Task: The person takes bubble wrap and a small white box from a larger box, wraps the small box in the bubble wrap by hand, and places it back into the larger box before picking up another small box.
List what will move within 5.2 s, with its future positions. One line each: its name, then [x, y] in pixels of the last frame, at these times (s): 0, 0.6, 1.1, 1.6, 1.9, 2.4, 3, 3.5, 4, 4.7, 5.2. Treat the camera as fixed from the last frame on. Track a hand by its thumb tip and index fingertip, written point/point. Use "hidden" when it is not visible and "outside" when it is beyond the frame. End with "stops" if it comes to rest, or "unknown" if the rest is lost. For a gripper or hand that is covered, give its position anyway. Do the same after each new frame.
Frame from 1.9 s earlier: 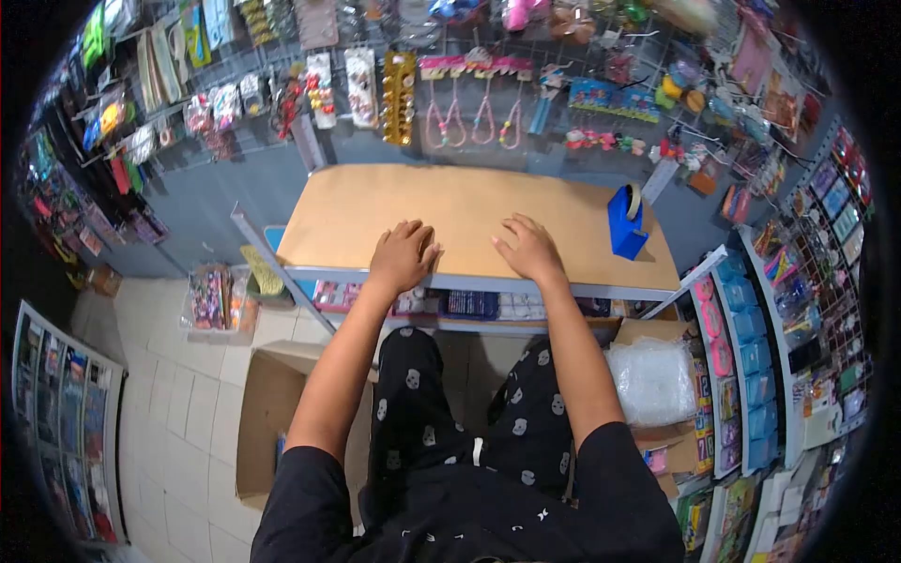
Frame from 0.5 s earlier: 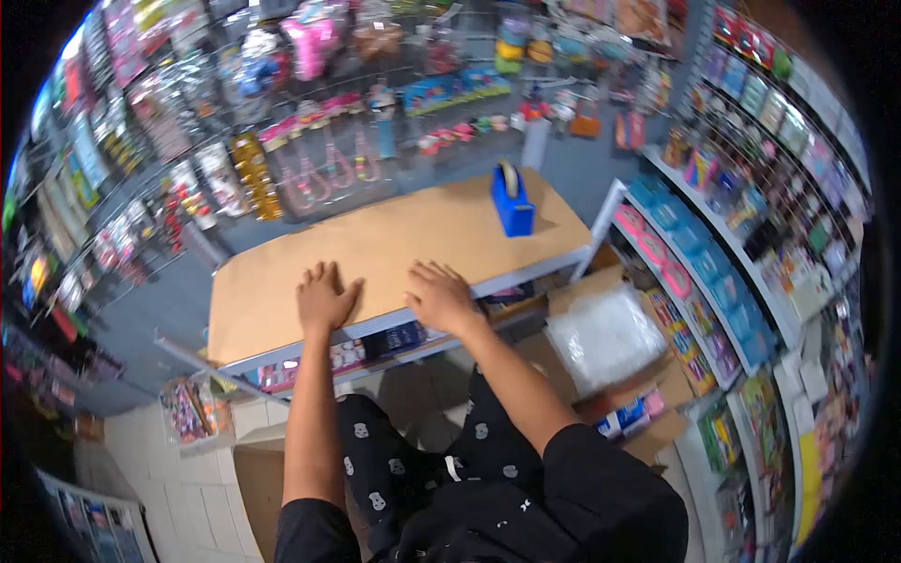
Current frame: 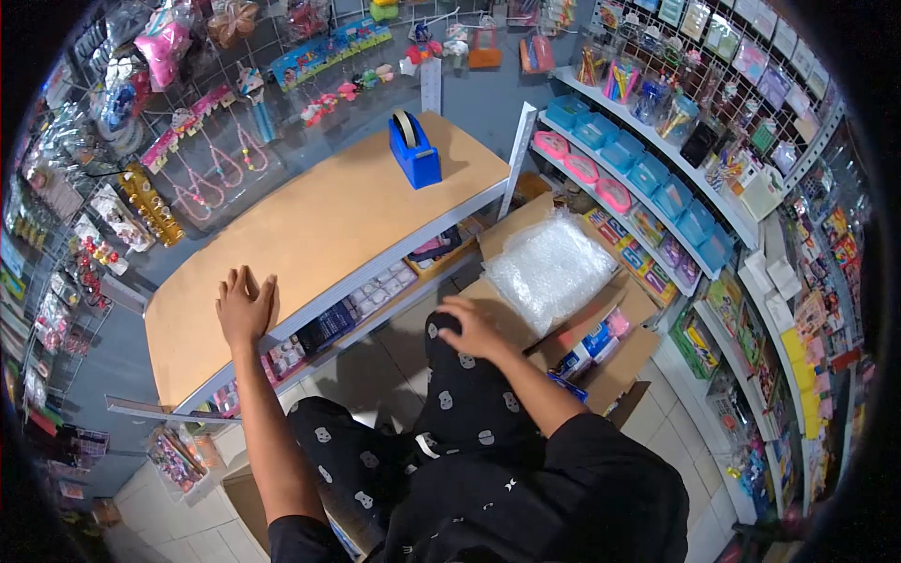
clear bubble wrap sheet: [550, 270] [554, 264] [552, 267] [583, 246] [603, 218] [472, 234] [325, 246] [303, 251] [295, 254] stops
right hand: [442, 332]/[439, 308] [520, 288]/[528, 280] [540, 267]/[545, 268] [617, 227]/[614, 233] [628, 213]/[623, 218] [484, 205]/[478, 202] [327, 284]/[321, 255] [344, 235]/[340, 211] [345, 237]/[341, 212] [348, 237]/[351, 214] [348, 232]/[351, 213]

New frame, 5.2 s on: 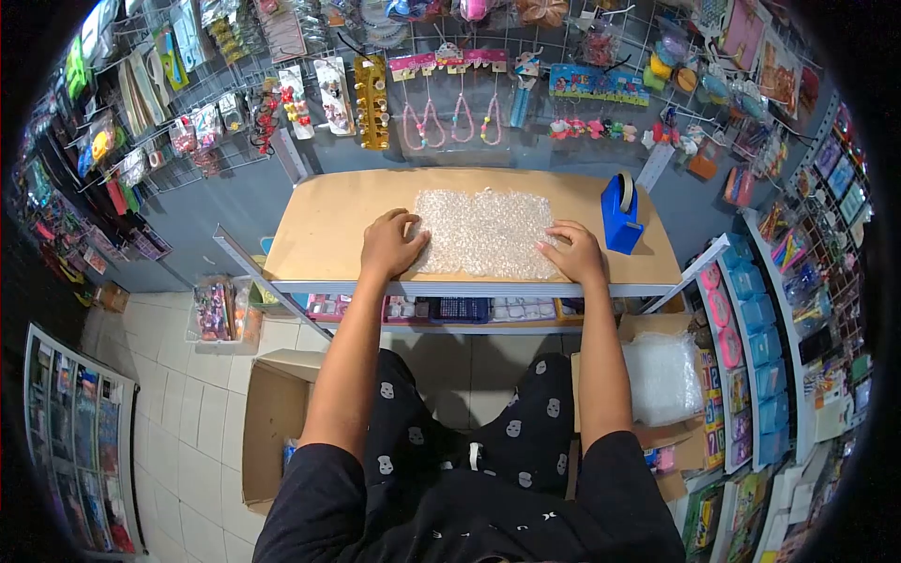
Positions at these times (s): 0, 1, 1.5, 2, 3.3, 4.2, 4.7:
right hand: [539, 246]/[549, 233] [541, 246]/[550, 233] [557, 262]/[565, 254] [558, 313]/[574, 288] [622, 474]/[624, 469] [649, 439]/[654, 440] [658, 439]/[660, 436]

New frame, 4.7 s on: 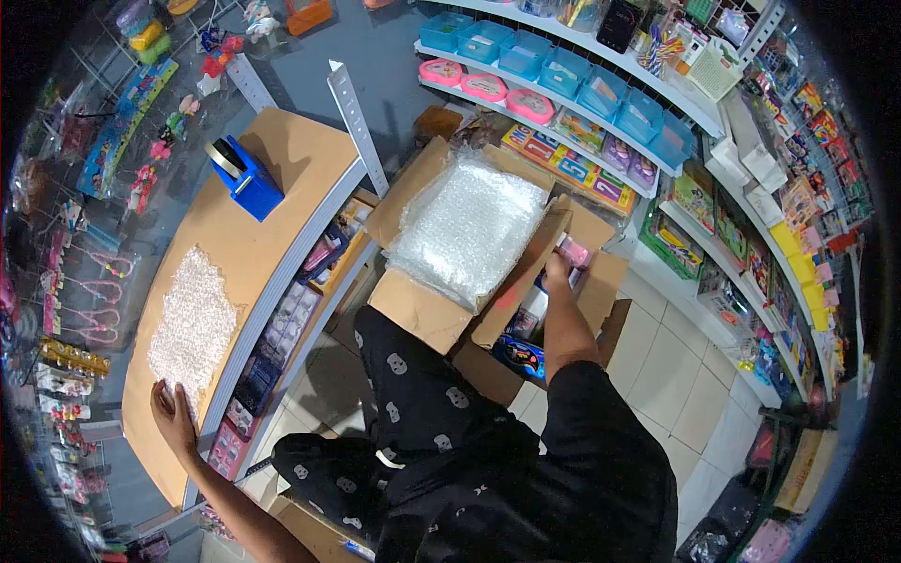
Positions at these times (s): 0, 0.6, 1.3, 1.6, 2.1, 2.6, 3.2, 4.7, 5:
small white box: hidden [589, 251] [353, 347] [328, 418] [182, 358] [191, 362] [188, 358] [177, 344] [170, 354]
left hand: [175, 388]/[162, 382] [176, 387]/[163, 384] [176, 390]/[162, 388] [176, 390]/[162, 389] [176, 393]/[162, 391] [177, 391]/[162, 387] [178, 391]/[162, 388] [175, 389]/[159, 386] [172, 369]/[152, 356]
right hand: [546, 249]/[545, 244] [579, 270]/[586, 256] [372, 357]/[370, 344] [347, 413]/[335, 406] [197, 355]/[183, 344] [210, 362]/[178, 339] [209, 358]/[191, 341] [198, 345]/[188, 328] [184, 314]/[181, 297]

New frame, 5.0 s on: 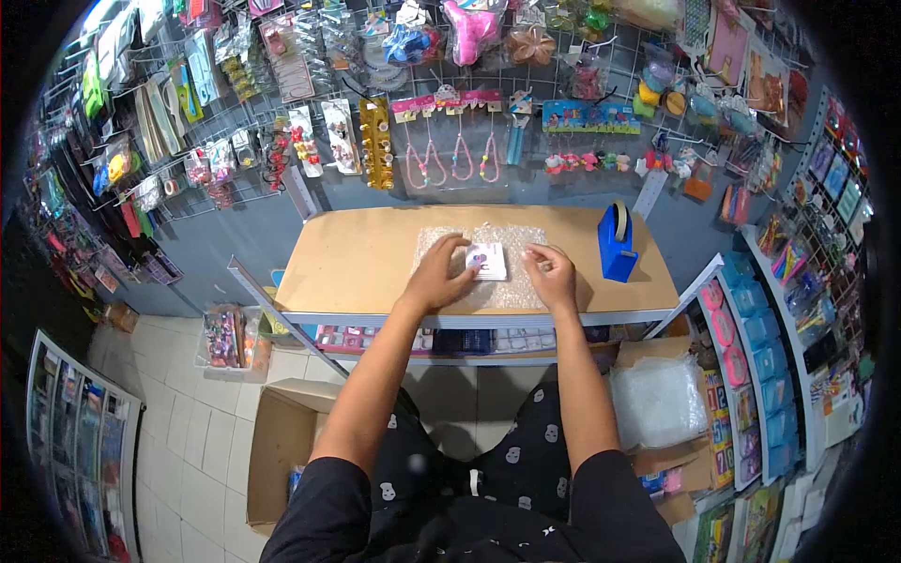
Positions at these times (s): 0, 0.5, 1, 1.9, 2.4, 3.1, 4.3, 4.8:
left hand: [478, 270]/[466, 243] [475, 276]/[465, 255] [476, 275]/[468, 256] [472, 271]/[466, 254] [475, 275]/[474, 253] [475, 275]/[475, 258] [447, 235]/[447, 246] [490, 231]/[486, 242]
right hand: [522, 260]/[527, 248] [531, 261]/[550, 248] [529, 255]/[545, 236] [488, 285]/[487, 256] [494, 280]/[485, 254] [494, 279]/[494, 261] stops

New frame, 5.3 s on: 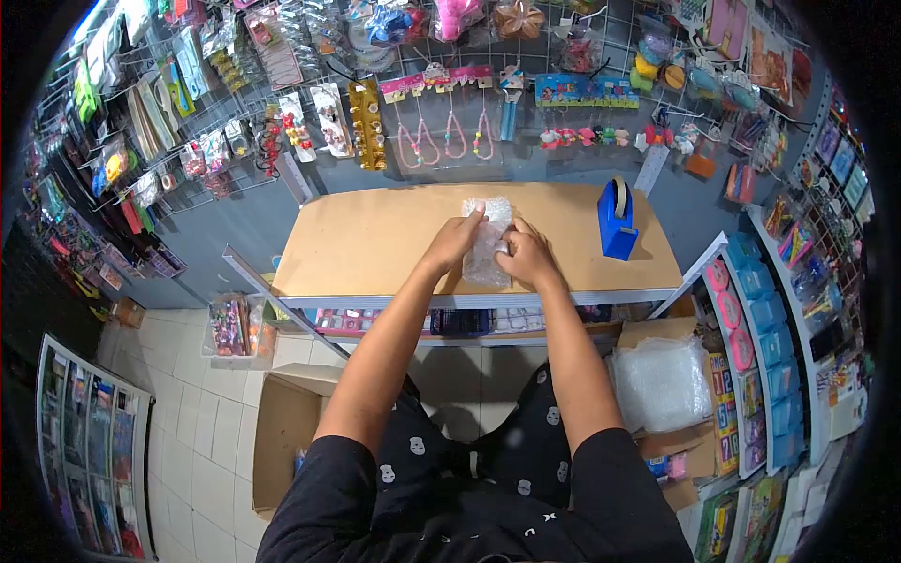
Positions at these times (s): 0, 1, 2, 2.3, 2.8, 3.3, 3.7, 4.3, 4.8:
small white box: [489, 242] [486, 244] [484, 243] [485, 244] [484, 243] [483, 243] [484, 231] [471, 224] [473, 248]
left hand: [480, 207]/[488, 230] [469, 250]/[470, 237] [474, 260]/[470, 239] [475, 263]/[469, 239] [475, 260]/[464, 230] [467, 244]/[459, 239] [471, 244]/[468, 228] [468, 251]/[475, 232] [459, 294]/[475, 256]
right hand: [496, 251]/[497, 238] [501, 245]/[501, 240] [506, 248]/[505, 241] [505, 250]/[504, 242] [505, 244]/[507, 235] [499, 243]/[507, 245] [504, 242]/[513, 229] [510, 241]/[518, 220] [514, 244]/[516, 238]

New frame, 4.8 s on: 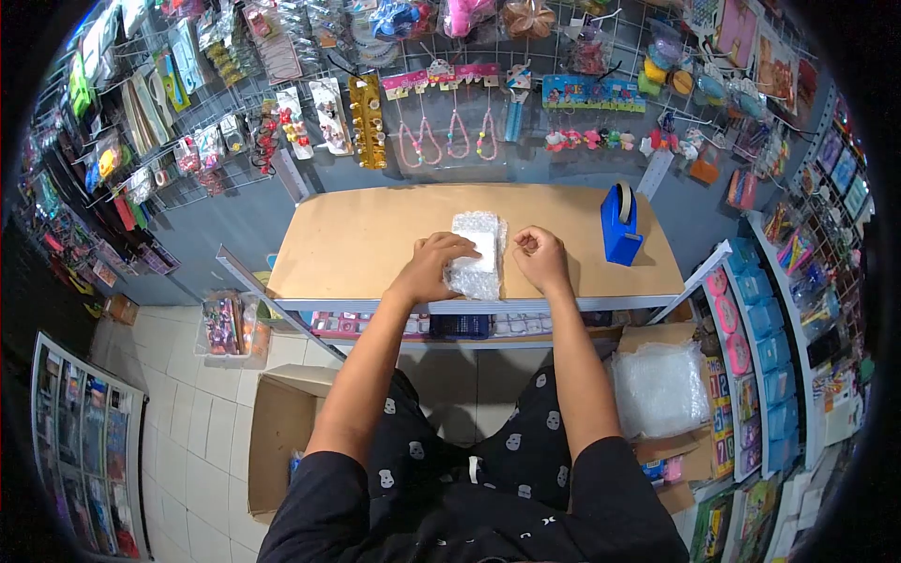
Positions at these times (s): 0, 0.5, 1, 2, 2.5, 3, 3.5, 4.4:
left hand: [461, 299]/[478, 260] [460, 299]/[478, 256] [470, 305]/[479, 261] [463, 254]/[453, 239] [464, 256]/[459, 241] [466, 259]/[457, 240] [466, 259]/[456, 241] [449, 315]/[464, 275]
right hand: [517, 248]/[519, 242] [505, 253]/[505, 243] [507, 248]/[508, 238] [507, 254]/[503, 233] [506, 255]/[505, 235] [507, 263]/[500, 243] [501, 275]/[492, 266] [495, 279]/[496, 272]

